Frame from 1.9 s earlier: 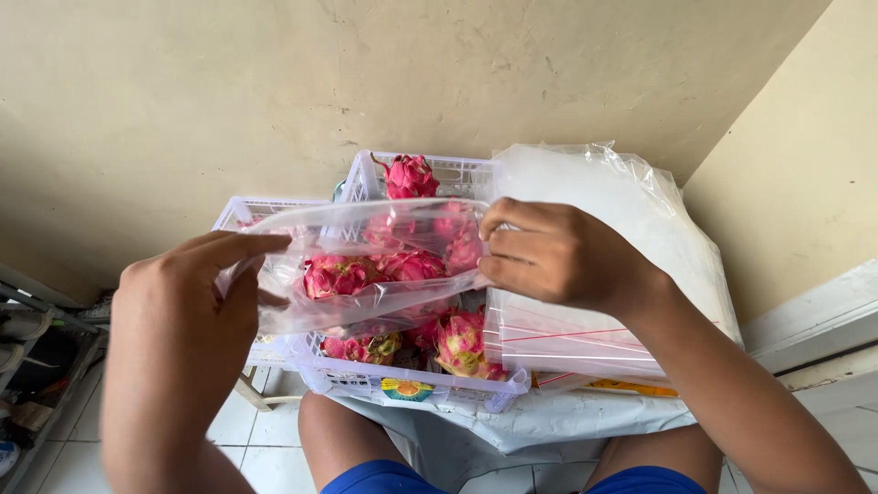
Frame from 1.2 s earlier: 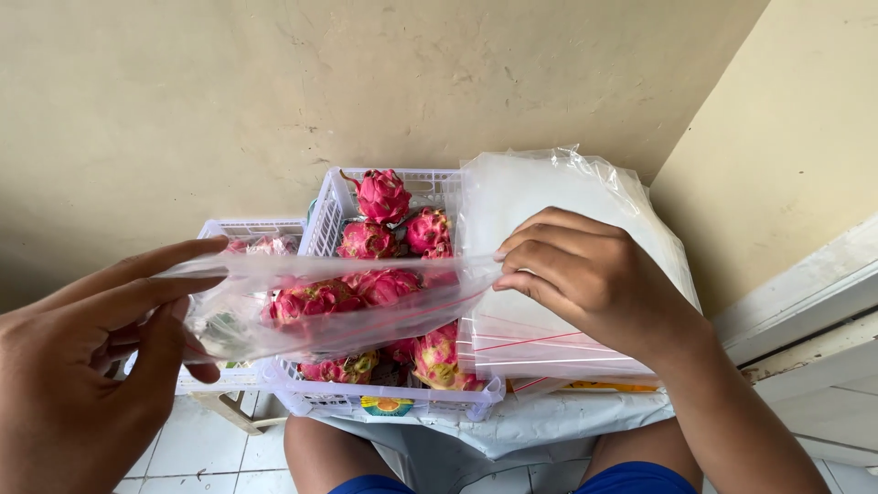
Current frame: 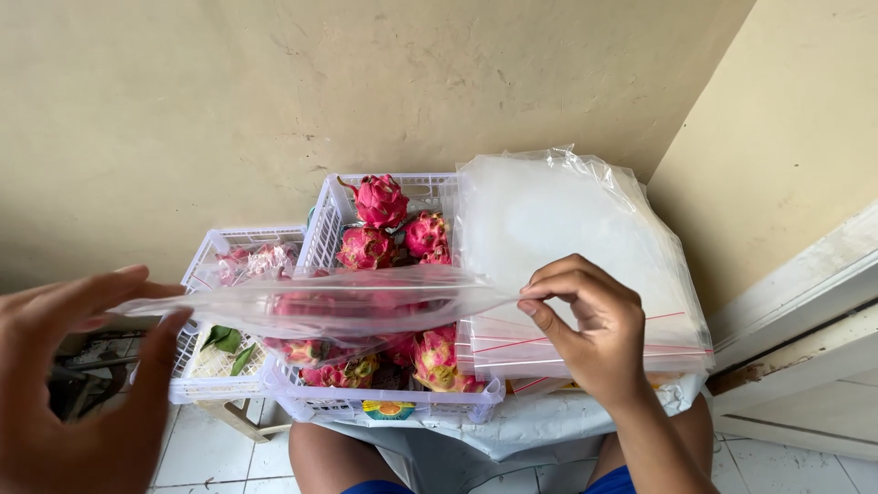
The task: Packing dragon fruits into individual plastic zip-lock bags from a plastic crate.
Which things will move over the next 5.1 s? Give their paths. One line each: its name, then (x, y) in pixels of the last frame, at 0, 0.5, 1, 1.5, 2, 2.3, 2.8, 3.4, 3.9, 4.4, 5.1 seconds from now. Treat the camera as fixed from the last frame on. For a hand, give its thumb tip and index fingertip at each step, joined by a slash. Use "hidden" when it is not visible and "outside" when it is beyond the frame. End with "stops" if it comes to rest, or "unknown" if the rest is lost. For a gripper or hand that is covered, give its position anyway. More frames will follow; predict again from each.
clear zip-lock bag with dragon fruits inside: (346, 305) (336, 331) (343, 343) (346, 343) (347, 341) (345, 338) (345, 344) (351, 345) (353, 341) stops
left hand: (177, 299)/(135, 278) (441, 347)/(442, 377) (441, 382)/(448, 410) (437, 390)/(443, 411) (447, 386)/(446, 405) (442, 385)/(442, 402) (432, 402)/(427, 414) (435, 389)/(430, 411) (424, 390)/(423, 431) (431, 391)/(439, 408) (427, 390)/(422, 418)
right hand: (522, 301)/(525, 296) (483, 367)/(489, 369) (482, 381)/(484, 390) (471, 393)/(475, 401) (471, 392)/(477, 397) (462, 394)/(472, 396) (465, 395)/(472, 391) (468, 394)/(468, 400) (464, 397)/(467, 400) (467, 393)/(467, 393) (468, 392)/(472, 401)

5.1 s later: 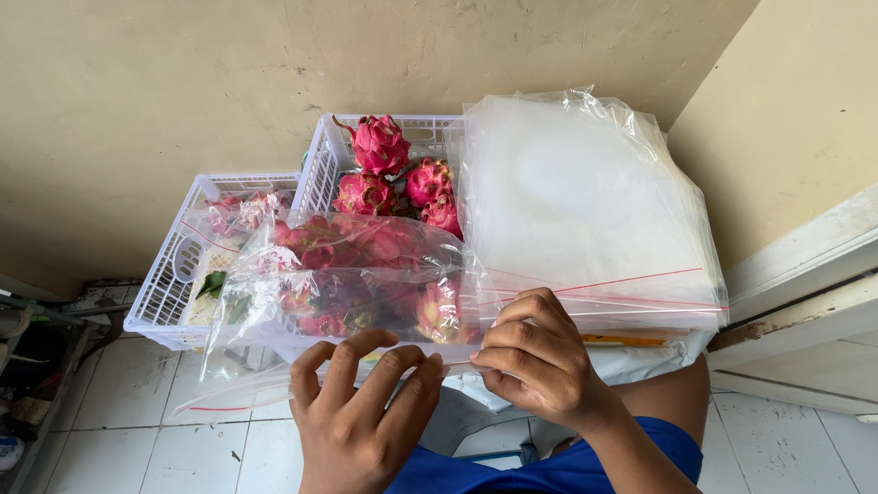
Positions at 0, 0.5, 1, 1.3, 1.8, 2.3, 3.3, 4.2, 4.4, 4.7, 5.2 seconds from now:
left hand: (430, 347)/(425, 376) (432, 356)/(432, 375) (423, 346)/(426, 371) (426, 355)/(431, 375) (427, 351)/(424, 376) (425, 351)/(420, 376) (417, 351)/(412, 379) (406, 350)/(400, 377) (398, 351)/(400, 374) (404, 357)/(406, 375) (418, 350)/(408, 379)
right hand: (473, 349)/(478, 358) (450, 365)/(462, 360) (455, 355)/(464, 360) (442, 373)/(462, 365) (455, 360)/(460, 363) (480, 342)/(477, 351) (447, 341)/(454, 356) (448, 345)/(454, 356) (454, 342)/(455, 355) (445, 344)/(452, 356) (435, 341)/(448, 361)

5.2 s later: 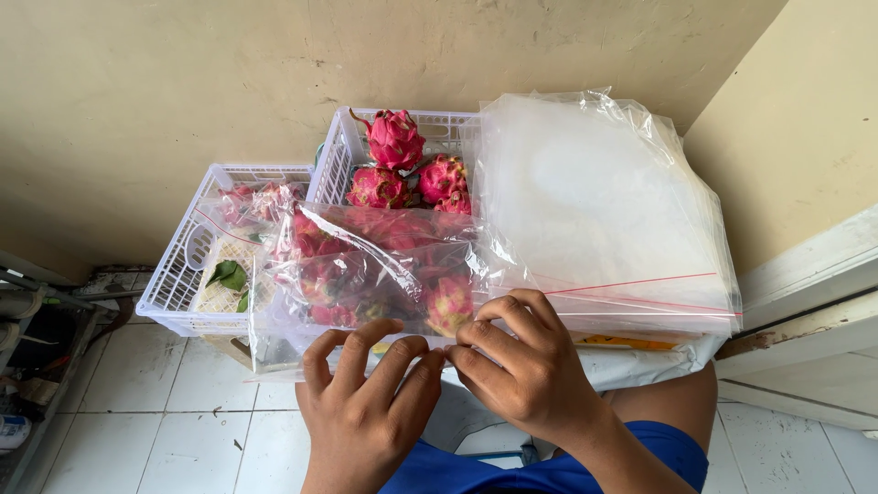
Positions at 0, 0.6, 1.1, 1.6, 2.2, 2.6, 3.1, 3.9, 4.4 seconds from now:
left hand: (435, 340)/(424, 369) (422, 338)/(424, 363) (411, 338)/(407, 364) (413, 342)/(414, 363) (427, 339)/(418, 369) (423, 338)/(419, 360) (408, 340)/(409, 359) (395, 340)/(397, 363) (394, 343)/(402, 366)
right hand: (452, 332)/(464, 353) (451, 331)/(460, 349) (445, 331)/(452, 342) (449, 331)/(453, 344) (444, 332)/(459, 350) (442, 333)/(453, 344) (439, 330)/(445, 341) (435, 330)/(441, 343) (428, 331)/(437, 349)

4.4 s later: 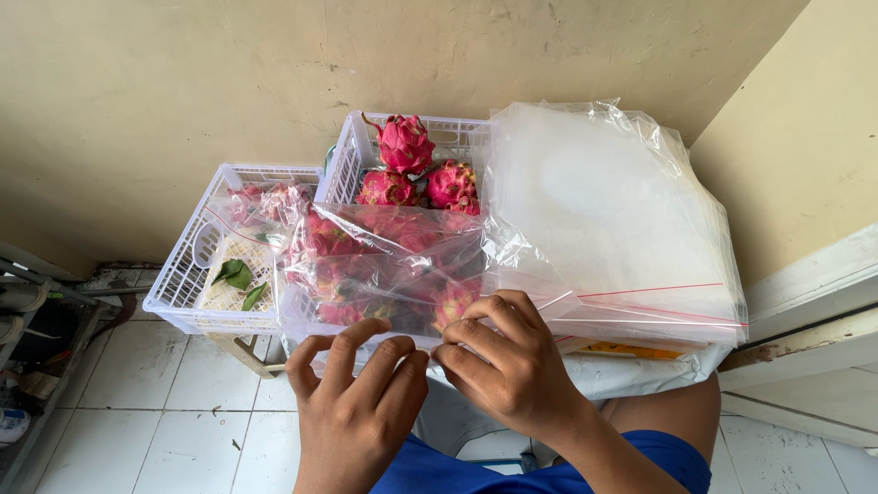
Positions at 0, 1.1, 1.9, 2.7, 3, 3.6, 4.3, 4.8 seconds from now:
left hand: (408, 342)/(414, 366) (396, 342)/(405, 363) (389, 343)/(387, 372) (393, 341)/(397, 362) (387, 346)/(395, 365) (371, 348)/(377, 372) (382, 349)/(386, 366) (372, 347)/(370, 371)
right hand: (440, 332)/(449, 350) (423, 336)/(433, 351) (433, 334)/(438, 346) (419, 336)/(427, 348) (420, 337)/(426, 351) (421, 332)/(425, 346) (406, 339)/(411, 352) (413, 336)/(417, 347)

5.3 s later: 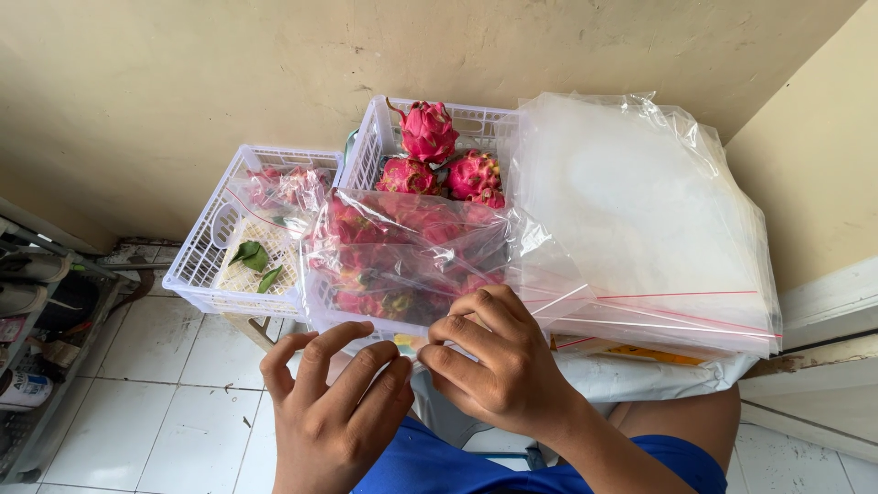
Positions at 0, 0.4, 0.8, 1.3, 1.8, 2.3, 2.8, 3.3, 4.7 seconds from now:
left hand: (396, 353)/(399, 370) (398, 350)/(397, 370) (386, 351)/(390, 371) (391, 355)/(395, 369) (387, 358)/(388, 372) (384, 362)/(385, 378) (384, 363)/(383, 377) (372, 364)/(376, 374) (369, 376)/(376, 370)
right hand: (426, 337)/(431, 350) (431, 335)/(436, 353) (431, 333)/(433, 346) (415, 340)/(423, 351) (421, 335)/(425, 350) (418, 339)/(423, 353) (413, 341)/(417, 353) (405, 343)/(413, 359) (391, 350)/(399, 359)

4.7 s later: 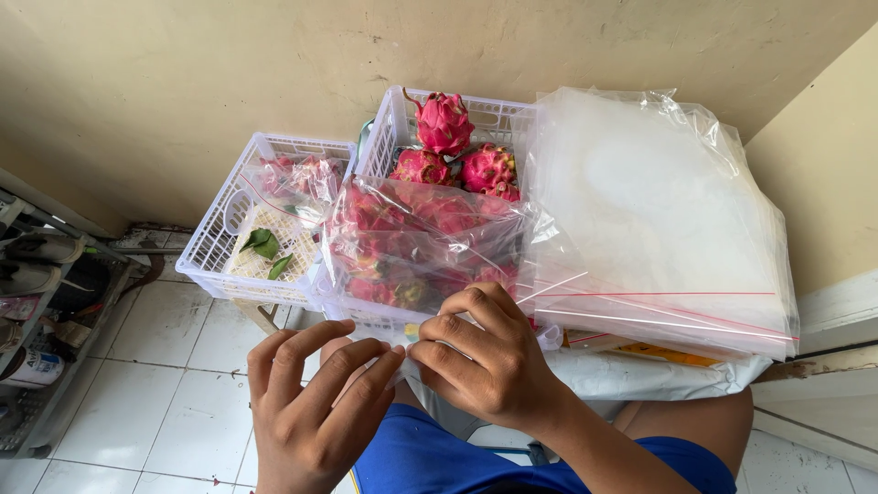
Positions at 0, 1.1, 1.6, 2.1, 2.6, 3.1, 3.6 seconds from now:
left hand: (389, 360)/(395, 355) (379, 357)/(377, 373) (386, 359)/(387, 367) (378, 355)/(376, 379) (366, 354)/(368, 372) (362, 352)/(366, 371) (308, 344)/(310, 349)
right hand: (409, 336)/(417, 345) (407, 344)/(410, 350) (406, 342)/(411, 353) (407, 339)/(411, 350) (431, 322)/(433, 328) (468, 312)/(468, 330) (548, 282)/(541, 282)

